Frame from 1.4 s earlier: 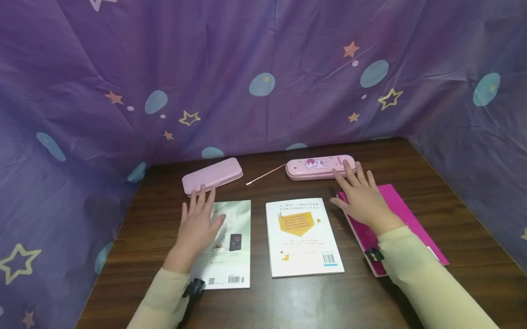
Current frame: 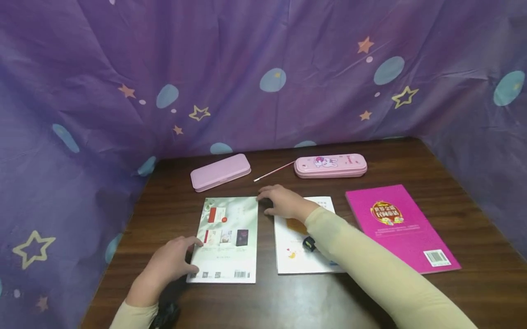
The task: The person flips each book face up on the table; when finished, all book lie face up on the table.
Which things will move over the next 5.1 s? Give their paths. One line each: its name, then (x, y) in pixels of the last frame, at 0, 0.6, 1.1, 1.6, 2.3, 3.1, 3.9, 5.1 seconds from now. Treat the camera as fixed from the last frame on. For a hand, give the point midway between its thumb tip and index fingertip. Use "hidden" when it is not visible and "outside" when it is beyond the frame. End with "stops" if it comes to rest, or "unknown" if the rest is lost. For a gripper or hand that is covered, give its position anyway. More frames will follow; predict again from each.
white magazine with dark picture and pale green back: (226, 238) (227, 237) (227, 237) (222, 234) (216, 208) (211, 186) (219, 231) (219, 234)
left hand: (209, 256) (207, 263) (208, 263) (205, 264) (180, 240) (164, 204) (189, 252) (192, 227)
right hand: (268, 205) (264, 205) (261, 201) (260, 198) (263, 191) (267, 177) (258, 203) (262, 236)

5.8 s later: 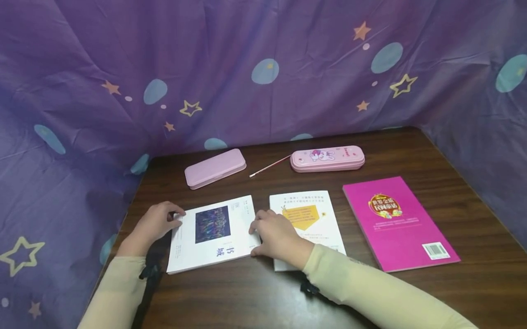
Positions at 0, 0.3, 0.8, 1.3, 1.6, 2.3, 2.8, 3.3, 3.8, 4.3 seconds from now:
left hand: (193, 218) (192, 224) (192, 235) (191, 246) (194, 254) (195, 259) (213, 240) (251, 228) (274, 238) (283, 251)
right hand: (259, 240) (262, 234) (265, 218) (263, 203) (260, 200) (253, 201) (275, 199) (309, 193) (326, 192) (330, 198)

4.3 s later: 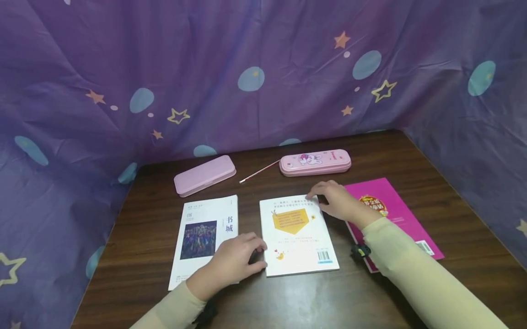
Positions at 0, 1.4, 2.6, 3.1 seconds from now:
white children's book with orange bear: (297, 233) (297, 235) (294, 212) (291, 201)
left hand: (274, 254) (273, 263) (263, 242) (260, 234)
right hand: (319, 201) (323, 202) (331, 179) (332, 169)

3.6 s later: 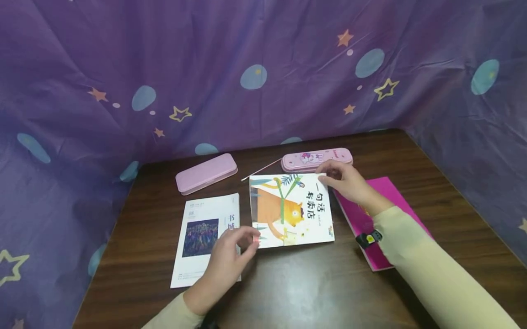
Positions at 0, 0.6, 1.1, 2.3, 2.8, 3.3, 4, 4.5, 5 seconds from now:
white children's book with orange bear: (291, 210) (293, 224) stops
left hand: (267, 237) (268, 245) (274, 255) (258, 215) (260, 216) (260, 222) (261, 242) (268, 251) (272, 256)
right hand: (324, 175) (317, 195) (311, 195) (331, 224) (335, 236) (337, 228) (331, 209) (326, 200) (319, 195)

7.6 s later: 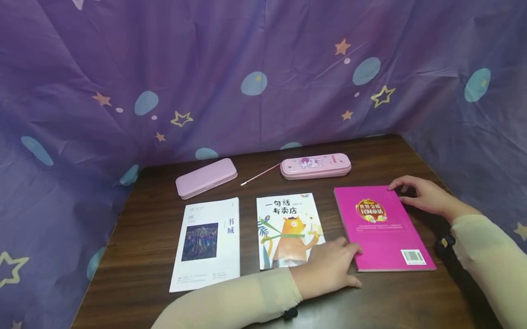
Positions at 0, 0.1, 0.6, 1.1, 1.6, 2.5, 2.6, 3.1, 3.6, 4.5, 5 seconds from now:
magenta fairy tale book: (382, 227) (382, 227) (383, 227) (381, 223) (377, 217) (378, 195) (380, 194) (374, 207) (379, 221) stops
left hand: (367, 265) (367, 265) (360, 257) (349, 255) (342, 250) (349, 231) (347, 229) (343, 227) (349, 242) stops
right hand: (399, 193) (398, 194) (399, 194) (399, 192) (401, 189) (414, 168) (412, 167) (403, 185) (399, 196) (392, 193) (395, 195)

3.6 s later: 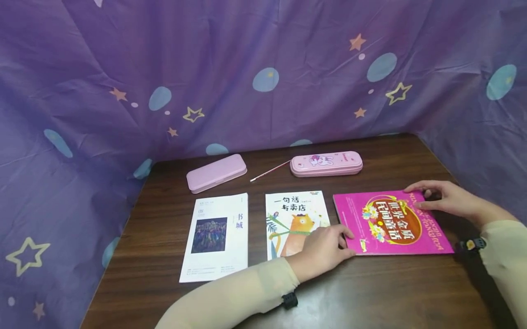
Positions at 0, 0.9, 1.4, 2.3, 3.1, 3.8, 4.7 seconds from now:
left hand: (359, 242) (362, 242) (360, 241) (343, 205) (344, 211) (348, 227) (371, 253)
right hand: (413, 197) (405, 194) (408, 196) (432, 227) (433, 224) (431, 204) (409, 191)

